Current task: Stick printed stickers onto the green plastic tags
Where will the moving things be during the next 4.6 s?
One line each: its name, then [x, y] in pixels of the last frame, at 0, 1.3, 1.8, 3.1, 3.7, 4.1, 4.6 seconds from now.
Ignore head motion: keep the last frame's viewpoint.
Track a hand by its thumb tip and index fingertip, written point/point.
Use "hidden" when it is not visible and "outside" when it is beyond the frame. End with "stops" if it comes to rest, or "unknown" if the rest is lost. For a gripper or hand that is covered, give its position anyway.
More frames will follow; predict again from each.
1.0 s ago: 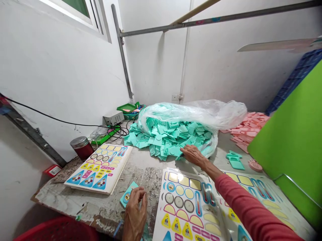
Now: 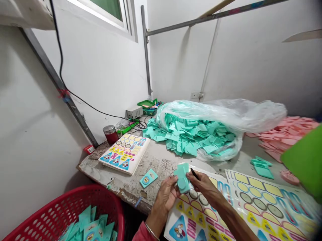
green plastic tag: [183, 178] [180, 189] [216, 206] [215, 205] [216, 211] [214, 211] [201, 204]
black tweezers: [194, 174] [216, 181] [240, 209] [237, 210] [235, 207] [233, 207] [224, 203]
left hand: [179, 176]/[178, 177] [186, 179]/[183, 184] [219, 194]/[214, 200] [216, 193]/[215, 199] [205, 192]/[209, 195] [206, 195]/[207, 194] [201, 191]/[203, 199]
right hand: [186, 172]/[191, 182] [210, 179]/[212, 182] [236, 206]/[237, 207] [230, 206]/[235, 211] [225, 202]/[222, 200] [222, 201]/[220, 201] [214, 201]/[218, 197]

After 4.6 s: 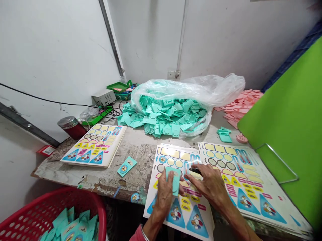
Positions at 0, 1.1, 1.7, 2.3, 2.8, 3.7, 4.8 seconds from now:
green plastic tag: [174, 180] [161, 174] [162, 177] [164, 175] [164, 174] [126, 166] [126, 166]
black tweezers: [195, 171] [169, 157] [176, 153] [178, 178] [177, 177] [180, 131] hidden
round blue cartoon sticker: [163, 159] [163, 159] [164, 151] [163, 180] [163, 181] [124, 168] [124, 168]
left hand: [174, 168]/[177, 173] [161, 164]/[162, 166] [157, 162]/[163, 166] [153, 163]/[167, 162] [166, 168]/[166, 163] [142, 157]/[144, 157] [178, 176]/[183, 182]
right hand: [187, 172]/[190, 168] [168, 157]/[169, 160] [168, 151]/[173, 156] [167, 176]/[173, 178] [168, 176]/[175, 176] [175, 129]/[178, 133] unknown

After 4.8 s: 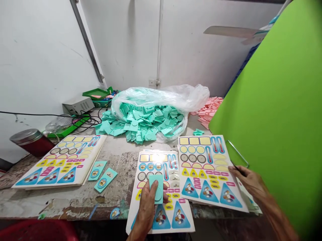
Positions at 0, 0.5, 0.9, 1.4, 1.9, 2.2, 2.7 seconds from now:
green plastic tag: [156, 188] [166, 188] [167, 185] [167, 185] [168, 188] [168, 190] [168, 191]
black tweezers: hidden [212, 173] [183, 180] [182, 181] [184, 183] [185, 180] [181, 181]
left hand: [158, 180]/[163, 186] [169, 177]/[169, 181] stops

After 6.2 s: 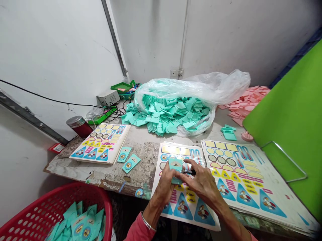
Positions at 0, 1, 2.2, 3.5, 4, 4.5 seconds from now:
green plastic tag: [176, 170] [133, 154] [134, 158] stops
green plastic tag: hidden [174, 133] [184, 180] hidden hidden [180, 176]
black tweezers: [188, 172] [178, 129] [216, 176] [209, 170] [208, 170] [201, 170]
round blue cartoon sticker: [176, 175] hidden [131, 160] stops
right hand: [178, 172]/[183, 160] [176, 132]/[178, 133] [212, 174]/[212, 175] [201, 168]/[198, 165] [198, 167]/[197, 166] [193, 168]/[195, 164]

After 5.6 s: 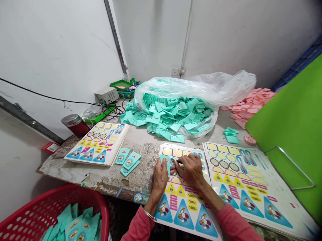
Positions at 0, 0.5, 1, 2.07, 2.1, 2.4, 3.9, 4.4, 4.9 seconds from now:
green plastic tag: [166, 165] [168, 167] [171, 169] [128, 158] stops
green plastic tag: [177, 138] [177, 138] [177, 138] [179, 148] [181, 154] [186, 185] [194, 184] [194, 184] [182, 181]
black tweezers: [179, 162] [187, 171] [186, 172] [194, 145] [195, 150] [208, 170] [213, 177] [209, 177] [201, 171]
round blue cartoon sticker: [173, 161] [172, 172] [171, 173] [126, 160] stops
right hand: [176, 160]/[179, 164] [177, 169]/[179, 164] [176, 170]/[179, 166] [188, 147]/[185, 146] [188, 151]/[185, 150] [205, 174]/[199, 166] [202, 175]/[202, 170] [201, 174]/[200, 175] [192, 174]/[196, 169]

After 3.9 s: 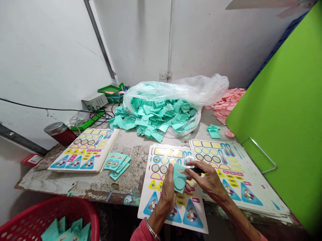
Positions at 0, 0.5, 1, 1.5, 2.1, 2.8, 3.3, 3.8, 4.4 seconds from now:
green plastic tag: [180, 178] [179, 178] [167, 177] [140, 165] [147, 163] [147, 164] [152, 168] [151, 169] [113, 157]
black tweezers: [195, 170] [192, 170] [186, 166] [163, 145] [162, 157] [164, 147] [164, 165] [164, 166] [158, 138]
round blue cartoon sticker: [156, 159] [156, 159] [156, 159] [156, 159] [156, 159] [155, 149] [151, 172] [151, 173] hidden
left hand: [174, 166]/[181, 169] [173, 170]/[179, 170] [166, 166]/[168, 169] [141, 157]/[146, 162] [148, 154]/[150, 159] [147, 155]/[149, 159] [142, 158]/[154, 157] [150, 160]/[154, 157] [121, 159]/[120, 161]
right hand: [186, 169]/[186, 165] [185, 169]/[184, 170] [178, 170]/[182, 165] [159, 145]/[161, 146] [162, 156]/[162, 159] [157, 146]/[165, 151] [156, 166]/[159, 164] [156, 166]/[161, 166] [157, 139]/[160, 136]

